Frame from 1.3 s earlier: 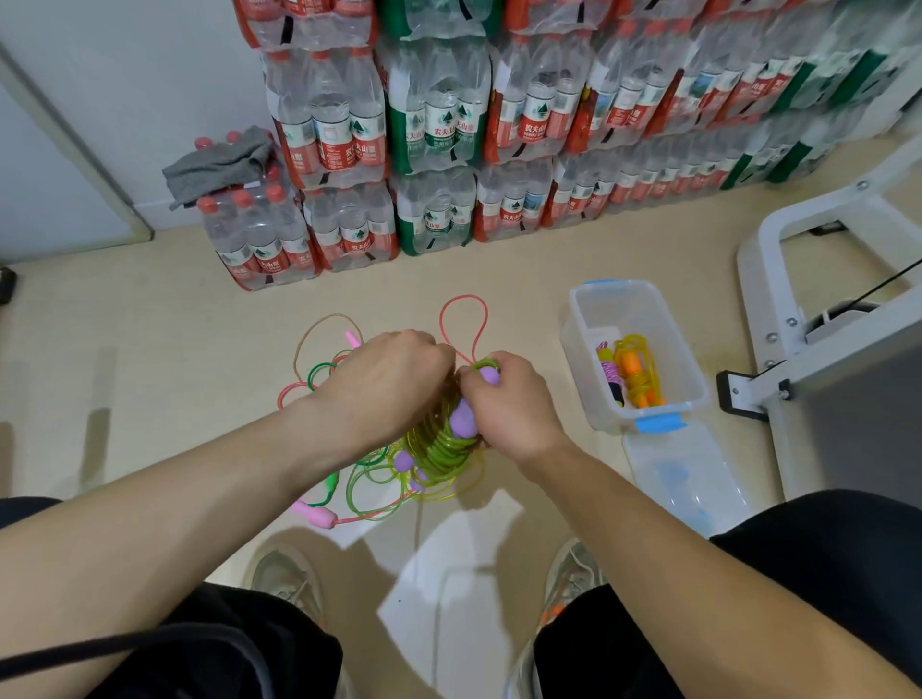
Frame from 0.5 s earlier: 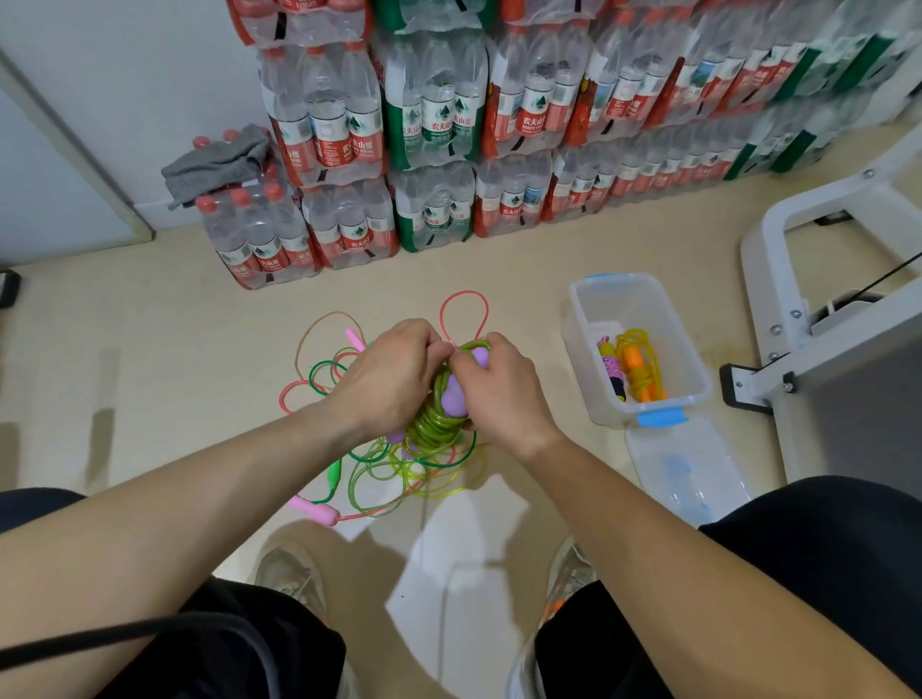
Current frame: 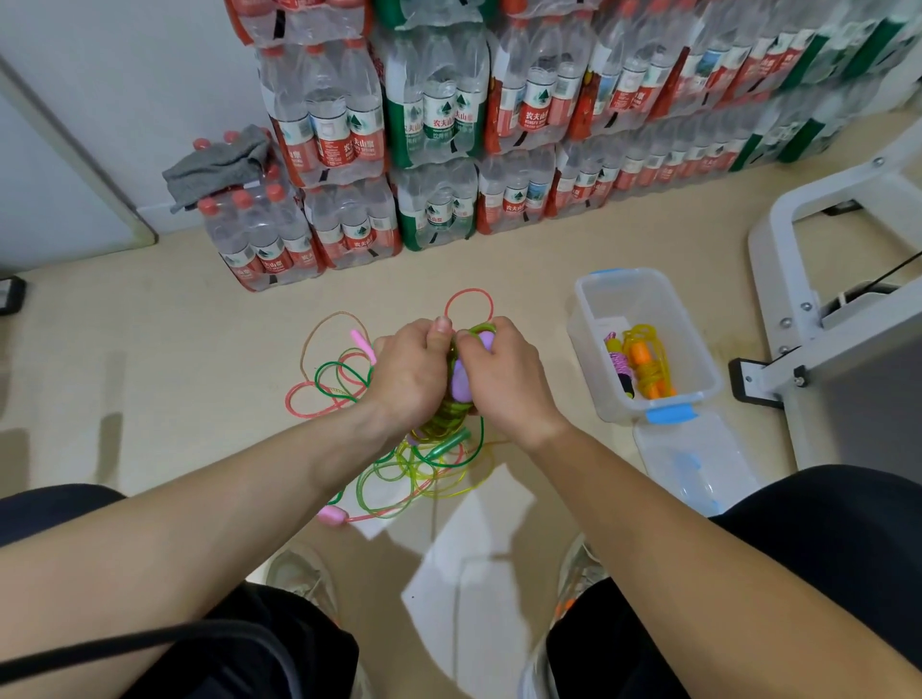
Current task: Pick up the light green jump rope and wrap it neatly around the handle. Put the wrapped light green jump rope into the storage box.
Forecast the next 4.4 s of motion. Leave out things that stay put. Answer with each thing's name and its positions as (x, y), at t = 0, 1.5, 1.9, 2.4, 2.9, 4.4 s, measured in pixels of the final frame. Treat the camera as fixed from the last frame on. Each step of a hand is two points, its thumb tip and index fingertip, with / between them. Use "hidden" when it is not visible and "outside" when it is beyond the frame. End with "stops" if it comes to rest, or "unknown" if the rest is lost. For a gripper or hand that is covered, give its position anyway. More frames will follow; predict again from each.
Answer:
light green jump rope with purple handles: (452, 389) (488, 372) (523, 325) (647, 305) (637, 351) (617, 365)
yellow-green jump rope with green handles: (429, 461) (429, 461) (429, 461) (429, 461) (429, 461) (374, 371)
left hand: (441, 311)/(460, 349) (488, 340)/(502, 381) (528, 315)/(502, 332) (635, 293)/(641, 299) (618, 341)/(623, 350) (389, 421)/(384, 392)
right hand: (464, 325)/(476, 346) (528, 301)/(514, 319) (562, 325)/(543, 333) (639, 300)/(643, 316) (629, 354)/(649, 361) (457, 415)/(451, 406)

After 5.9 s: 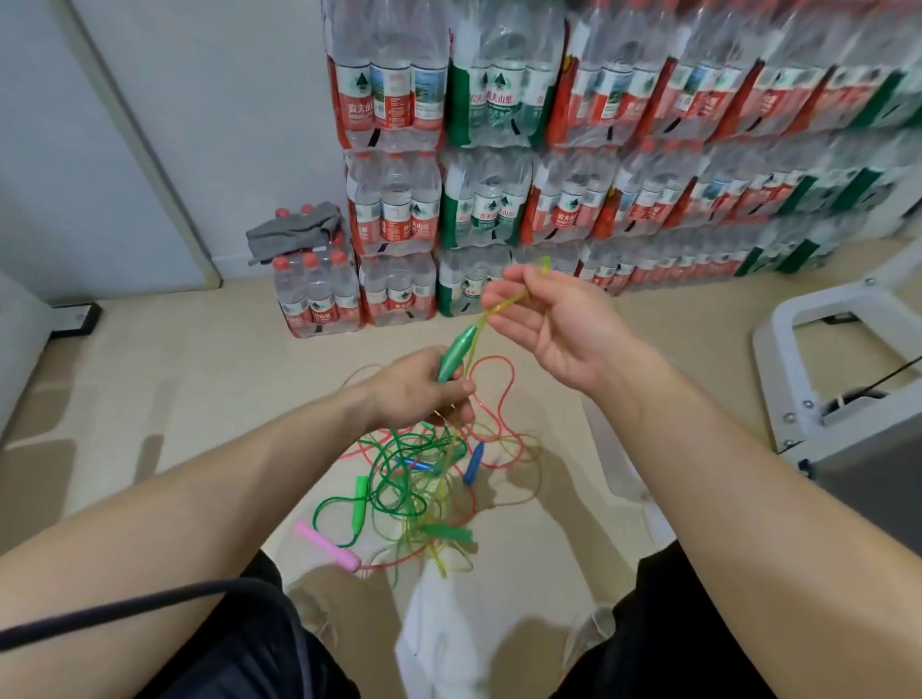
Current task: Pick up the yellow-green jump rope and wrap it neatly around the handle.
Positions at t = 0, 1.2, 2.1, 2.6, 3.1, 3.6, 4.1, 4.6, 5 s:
yellow-green jump rope with green handles: (464, 346) (475, 344) (450, 318) (476, 331) (431, 293) (412, 300) (479, 337) (427, 299) (427, 311)
left hand: (471, 384)/(461, 381) (492, 370)/(498, 384) (460, 341)/(465, 348) (489, 355)/(490, 367) (444, 292)/(454, 298) (415, 318)/(418, 328) (493, 362)/(498, 373) (451, 303)/(463, 313) (429, 325)/(412, 339)
right hand: (529, 265)/(507, 275) (567, 284)/(549, 292) (504, 349)/(506, 353) (586, 287)/(564, 309) (438, 427)/(453, 415) (486, 353)/(479, 359) (546, 279)/(532, 282) (459, 397)/(458, 411) (519, 345)/(517, 371)

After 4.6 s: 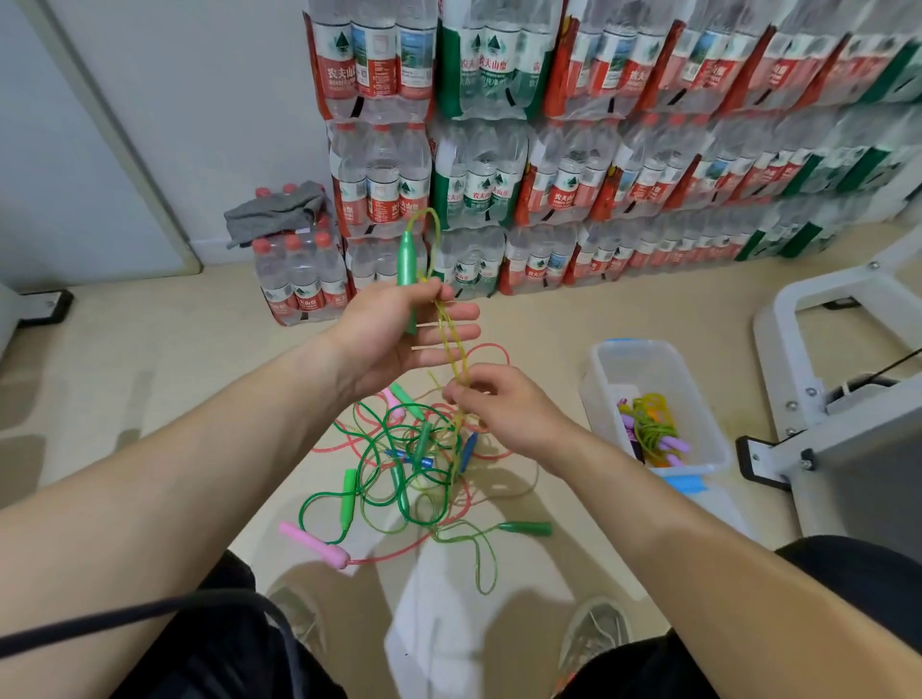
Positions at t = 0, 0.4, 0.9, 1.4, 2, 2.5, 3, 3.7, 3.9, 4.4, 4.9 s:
yellow-green jump rope with green handles: (415, 281) (415, 295) (474, 331) (411, 271) (466, 370) (459, 370) (471, 357) (457, 368) (452, 382) (457, 420) (437, 432)
left hand: (440, 284)/(453, 296) (416, 310)/(399, 326) (483, 357)/(496, 371) (436, 271)/(449, 273) (491, 367)/(506, 382) (488, 364)/(493, 383) (488, 368)/(497, 382) (453, 383)/(463, 397) (462, 405)/(457, 421) (472, 352)/(496, 384) (473, 392)/(494, 403)
right hand: (450, 388)/(448, 403) (514, 332)/(513, 359) (559, 265)/(542, 276) (460, 397)/(445, 409) (557, 271)/(535, 286) (480, 343)/(476, 366) (507, 328)/(511, 332) (510, 320)/(504, 363) (494, 330)/(491, 363) (473, 357)/(489, 356) (476, 365)/(484, 362)

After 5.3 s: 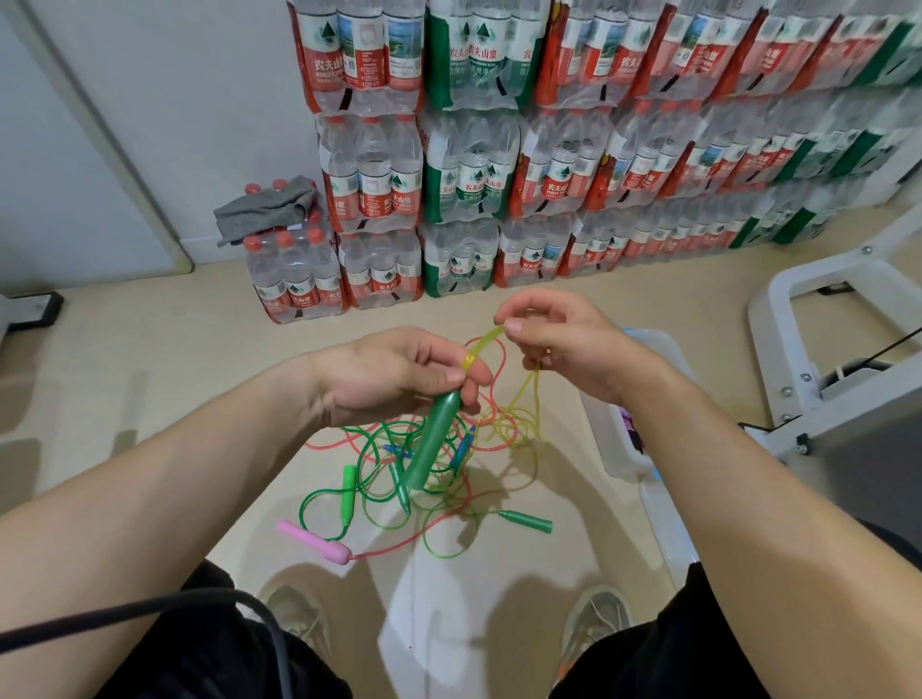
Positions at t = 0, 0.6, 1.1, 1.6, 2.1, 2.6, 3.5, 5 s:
yellow-green jump rope with green handles: (439, 425) (415, 357) (428, 347) (422, 330) (420, 320) (424, 376) (425, 404) (442, 396)
left hand: (465, 383)/(489, 387) (419, 309)/(429, 297) (425, 316)/(442, 297) (415, 308)/(421, 279) (396, 287)/(398, 265) (441, 323)/(459, 319) (462, 355)/(468, 374) (452, 343)/(452, 341)
right hand: (498, 328)/(501, 324) (442, 344)/(433, 366) (433, 354)/(421, 367) (408, 372)/(402, 389) (392, 401)/(396, 355) (469, 354)/(457, 361) (455, 358)/(464, 370) (472, 325)/(474, 330)

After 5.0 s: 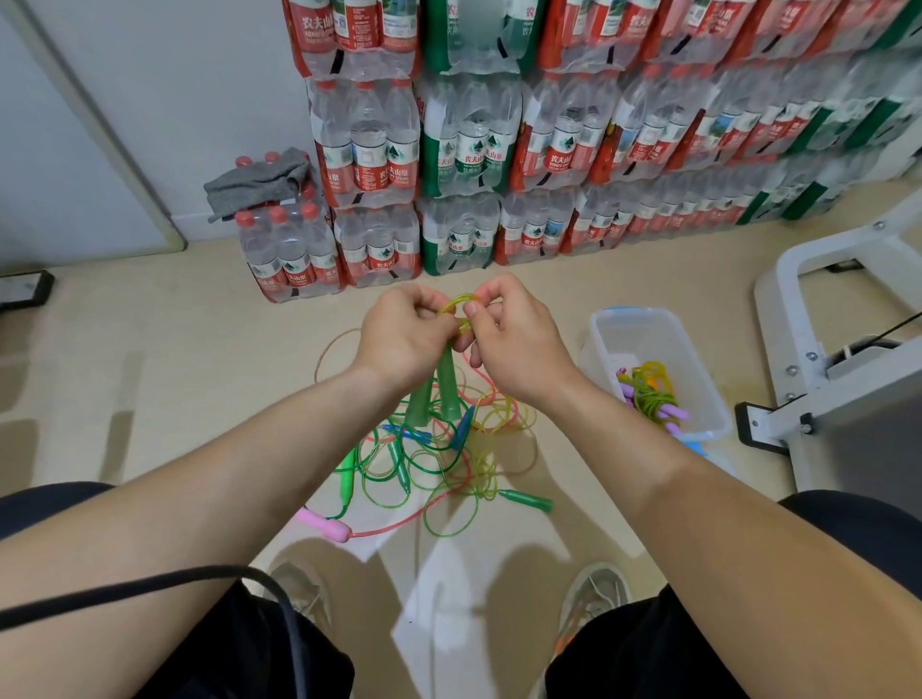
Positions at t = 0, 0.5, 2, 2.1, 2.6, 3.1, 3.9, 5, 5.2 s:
yellow-green jump rope with green handles: (439, 375) (442, 375) (446, 379) (447, 379) (448, 379) (457, 403) (433, 377) (395, 365) (396, 366)
left hand: (450, 320)/(450, 318) (449, 327)/(461, 328) (437, 328)/(447, 327) (435, 326)/(445, 328) (444, 326)/(447, 325) (453, 357)/(454, 347) (424, 330)/(425, 327) (368, 321)/(379, 323) (372, 319)/(380, 321)
right hand: (471, 301)/(473, 305) (471, 311)/(472, 317) (465, 338)/(466, 330) (466, 335)/(464, 330) (472, 327)/(468, 320) (466, 339)/(461, 342) (453, 332)/(454, 301) (505, 357)/(505, 353) (515, 321)/(513, 296)

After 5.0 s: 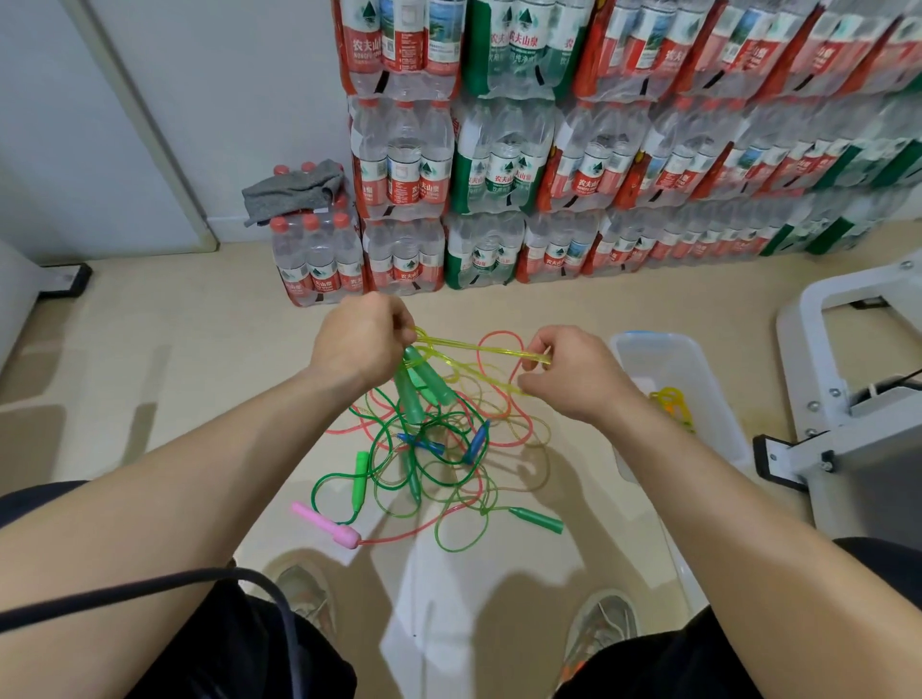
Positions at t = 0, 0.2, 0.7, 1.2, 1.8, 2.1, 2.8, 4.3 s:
yellow-green jump rope with green handles: (422, 375) (423, 376) (417, 376) (452, 399) (463, 413) (465, 416) (427, 396) (450, 404)
left hand: (399, 331)/(409, 333) (402, 329)/(410, 331) (391, 332)/(405, 334) (447, 349)/(445, 352) (460, 360)/(455, 362) (462, 364)/(460, 368) (414, 343)/(417, 345) (442, 350)/(440, 352)
right hand: (530, 374)/(532, 370) (543, 339)/(542, 315) (545, 368)/(550, 358) (499, 381)/(501, 359) (492, 385)/(494, 370) (492, 386)/(495, 381) (505, 342)/(501, 378) (468, 390)/(478, 408)

